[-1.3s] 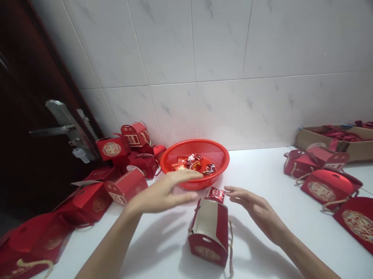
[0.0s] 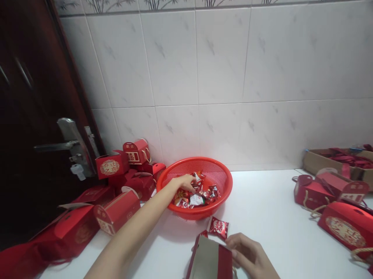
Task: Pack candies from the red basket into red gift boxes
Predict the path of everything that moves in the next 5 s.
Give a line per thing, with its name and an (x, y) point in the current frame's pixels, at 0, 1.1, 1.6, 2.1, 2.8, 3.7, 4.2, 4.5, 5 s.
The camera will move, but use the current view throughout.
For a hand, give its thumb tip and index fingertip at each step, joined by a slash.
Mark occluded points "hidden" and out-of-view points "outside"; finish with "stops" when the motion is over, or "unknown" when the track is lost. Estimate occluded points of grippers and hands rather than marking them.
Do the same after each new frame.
white candy packet with green edge: (196, 200) (204, 176) (208, 192) stops
left hand: (194, 194)/(196, 187) (206, 178)/(207, 169) (183, 209)/(183, 198) unknown
right hand: (231, 247)/(228, 253) (227, 251)/(226, 257) (227, 254)/(225, 258) (227, 253)/(224, 260) (227, 253)/(225, 260) (216, 172)/(218, 172) (209, 167)/(208, 167) (211, 167)/(212, 167) (214, 165)/(216, 168)

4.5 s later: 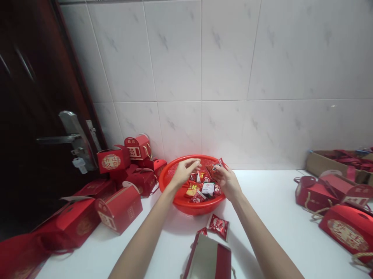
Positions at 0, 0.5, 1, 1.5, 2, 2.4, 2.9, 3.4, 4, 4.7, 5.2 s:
left hand: (202, 162)/(203, 163) (201, 199)/(199, 195) (201, 170)/(198, 174) (203, 188)/(209, 183) (198, 174)/(195, 176) (197, 175)/(196, 172) (191, 175)/(196, 165) (194, 167)/(198, 161) (198, 172)/(200, 167) (197, 165)/(200, 166) (195, 172)/(200, 171)

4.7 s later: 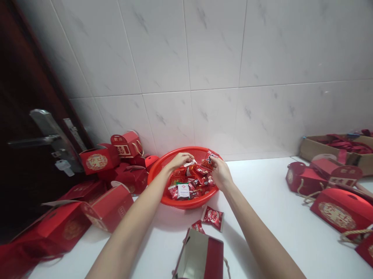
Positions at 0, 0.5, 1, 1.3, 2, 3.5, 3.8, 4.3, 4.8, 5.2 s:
left hand: (190, 159)/(193, 160) (189, 167)/(194, 165) (204, 180)/(206, 179) (201, 173)/(207, 167) (206, 164)/(203, 164) (198, 156)/(200, 154) (199, 156)/(203, 155) (205, 155)/(204, 155) (206, 153)/(203, 160) (204, 170)/(204, 169)

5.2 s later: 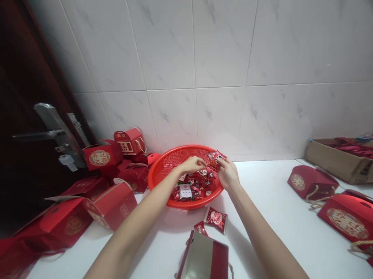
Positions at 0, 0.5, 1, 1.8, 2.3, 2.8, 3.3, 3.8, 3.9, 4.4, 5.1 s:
left hand: (207, 170)/(207, 169) (204, 184)/(211, 182) (198, 172)/(208, 167) (207, 194)/(211, 190) (209, 163)/(203, 162) (210, 156)/(205, 159) (202, 158)/(199, 163) unknown

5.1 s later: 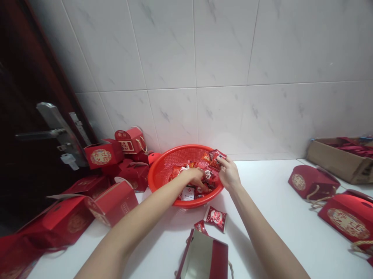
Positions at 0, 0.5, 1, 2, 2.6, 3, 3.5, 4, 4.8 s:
white and dark red candy packet: hidden hidden hidden (188, 168) (192, 168) (196, 168) (201, 153) (193, 152) (194, 157)
left hand: (205, 193)/(202, 185) (196, 178)/(203, 176) (199, 168)/(204, 164) (190, 173)/(186, 170) (189, 166)/(190, 167) (193, 170)/(199, 165) (202, 149)/(202, 147) (195, 138)/(195, 139) (199, 144)/(199, 148)
right hand: (216, 156)/(218, 155) (215, 156)/(217, 154) (215, 156)/(218, 155) (215, 156)/(217, 154) (215, 156)/(217, 154) (215, 156)/(217, 154) (213, 157)/(215, 154) (206, 163)/(205, 157) (204, 163)/(203, 160)

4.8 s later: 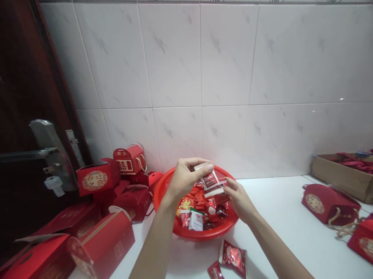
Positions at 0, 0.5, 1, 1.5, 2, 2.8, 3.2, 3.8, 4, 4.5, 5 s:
bunch of red wrapped candies: (222, 184) (222, 185) (222, 187) (222, 185) (223, 185) (225, 196) (223, 198) (226, 206) (226, 207) (227, 193) (236, 188)
white and dark red candy packet: (210, 181) (211, 183) (209, 184) (210, 185) (210, 185) (215, 180) (215, 180) (212, 185) (211, 186) (210, 178) (217, 170)
left hand: (216, 166)/(214, 169) (217, 167)/(216, 170) (216, 169)/(214, 171) (218, 169)/(216, 172) (217, 170)/(215, 172) (218, 166)/(216, 166) (218, 166)/(216, 166) (216, 169)/(215, 173) (215, 168)/(213, 172) (213, 161)/(212, 159) (222, 175)/(220, 176)
right hand: (217, 186)/(215, 182) (218, 187)/(216, 183) (218, 188)/(219, 185) (217, 187)/(216, 184) (219, 183)/(216, 177) (221, 179)/(216, 178) (221, 180)/(216, 181) (219, 184)/(216, 189) (220, 181)/(213, 185) (216, 188)/(210, 178) (224, 180)/(219, 169)

